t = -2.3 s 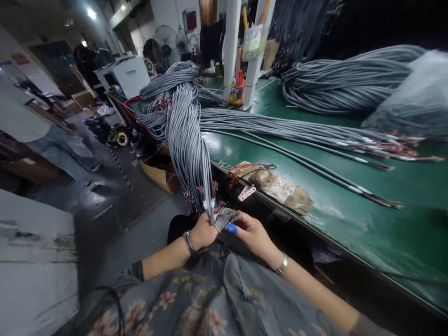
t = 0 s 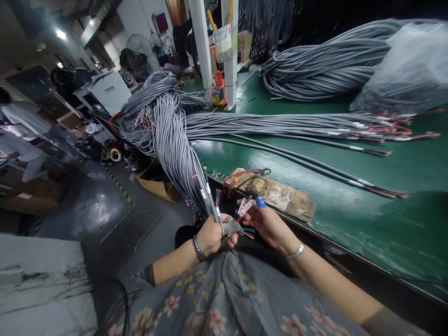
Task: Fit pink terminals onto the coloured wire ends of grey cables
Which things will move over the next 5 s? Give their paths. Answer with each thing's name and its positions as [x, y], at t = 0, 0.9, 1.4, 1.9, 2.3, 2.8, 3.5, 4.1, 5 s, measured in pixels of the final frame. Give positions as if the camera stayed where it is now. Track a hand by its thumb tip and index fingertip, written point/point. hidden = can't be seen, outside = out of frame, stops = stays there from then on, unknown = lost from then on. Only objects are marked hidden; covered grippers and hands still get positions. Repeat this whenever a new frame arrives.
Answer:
bunch of grey cables with coloured wire ends: [216, 216] [217, 220] [217, 218] [219, 218] [219, 219] [217, 223] [215, 225] stops
right hand: [254, 197]/[243, 207] [252, 201]/[242, 210] [248, 202]/[244, 211] [253, 200]/[243, 209] [253, 198]/[240, 205] [241, 220]/[240, 226] [235, 222]/[238, 226] [236, 222]/[240, 224] [236, 219]/[237, 222]

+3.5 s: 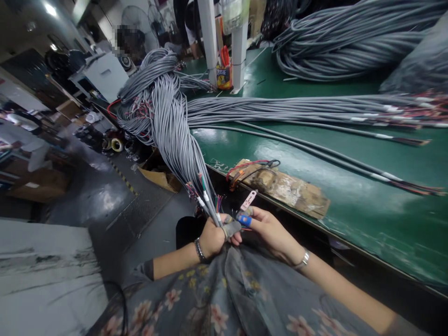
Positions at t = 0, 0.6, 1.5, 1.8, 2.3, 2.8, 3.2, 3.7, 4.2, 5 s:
left hand: [243, 221]/[237, 234] [239, 214]/[235, 229] [242, 221]/[235, 232] [243, 219]/[235, 230] [247, 213]/[240, 221] [247, 214]/[238, 223] [243, 218]/[235, 227] [243, 211]/[236, 222] [243, 214]/[237, 225] [245, 222]/[237, 231]
right hand: [237, 217]/[240, 220] [238, 216]/[243, 218] [239, 213]/[239, 215] [255, 194]/[245, 205] [258, 194]/[244, 207] [258, 192]/[245, 198] [255, 194]/[244, 200] [252, 193]/[244, 201] [251, 192]/[244, 201] [245, 214]/[246, 220]

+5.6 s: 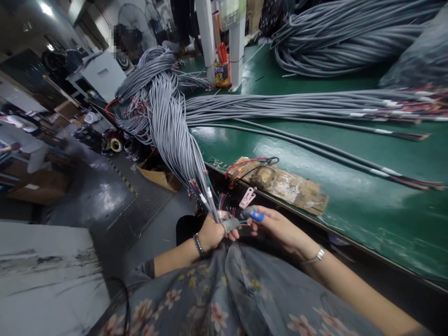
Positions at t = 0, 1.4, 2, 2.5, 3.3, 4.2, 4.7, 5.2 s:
left hand: [244, 219]/[235, 230] [246, 223]/[236, 232] [237, 216]/[232, 226] [238, 215]/[233, 226] [240, 217]/[232, 227] [233, 212]/[229, 223] [232, 210]/[227, 220] [239, 215]/[235, 224]
right hand: [248, 213]/[248, 221] [232, 215]/[237, 219] [228, 213]/[232, 215] [230, 209]/[235, 216] [234, 208]/[240, 215] [234, 214]/[238, 218] [235, 218]/[239, 220] [252, 195]/[247, 206]

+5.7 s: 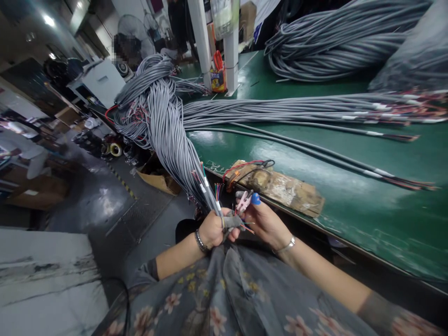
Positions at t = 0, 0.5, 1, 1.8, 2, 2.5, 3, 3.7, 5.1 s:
bunch of grey cables with coloured wire ends: [217, 209] [213, 218] [216, 213] [215, 215] [217, 215] [212, 218] [214, 214] [213, 218] [207, 219]
left hand: [243, 218]/[240, 225] [242, 223]/[236, 232] [244, 214]/[239, 224] [243, 217]/[239, 226] [247, 216]/[240, 226] [240, 217]/[236, 225] [241, 210]/[236, 220] [242, 216]/[236, 225] [233, 213]/[230, 221]
right hand: [252, 194]/[239, 199] [249, 196]/[241, 200] [254, 195]/[246, 209] [253, 195]/[240, 202] [251, 194]/[239, 200] [250, 197]/[241, 202] [250, 195]/[243, 203] [255, 194]/[241, 200] [251, 196]/[241, 198]

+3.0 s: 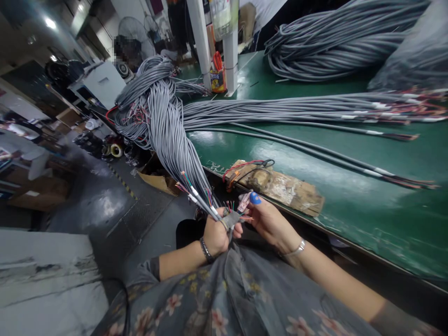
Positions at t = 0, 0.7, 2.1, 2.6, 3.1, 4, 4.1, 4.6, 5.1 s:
left hand: [241, 210]/[236, 220] [242, 216]/[236, 224] [233, 213]/[230, 221] [236, 209]/[232, 218] [236, 211]/[233, 221] [241, 223]/[237, 233] [239, 221]/[236, 231] [243, 213]/[239, 222] [246, 215]/[240, 225]
right hand: [250, 194]/[244, 203] [255, 193]/[241, 200] [252, 196]/[241, 198] [252, 197]/[243, 196] [253, 195]/[243, 198] [241, 207]/[248, 212] [246, 201]/[250, 208] [253, 194]/[249, 209] [252, 189]/[241, 198]

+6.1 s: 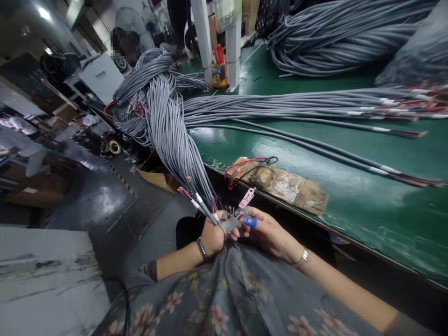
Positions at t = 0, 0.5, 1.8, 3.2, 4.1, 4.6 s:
left hand: [240, 217]/[236, 226] [237, 212]/[233, 223] [243, 211]/[240, 220] [241, 210]/[238, 219] [238, 209]/[235, 214] [236, 212]/[235, 218]

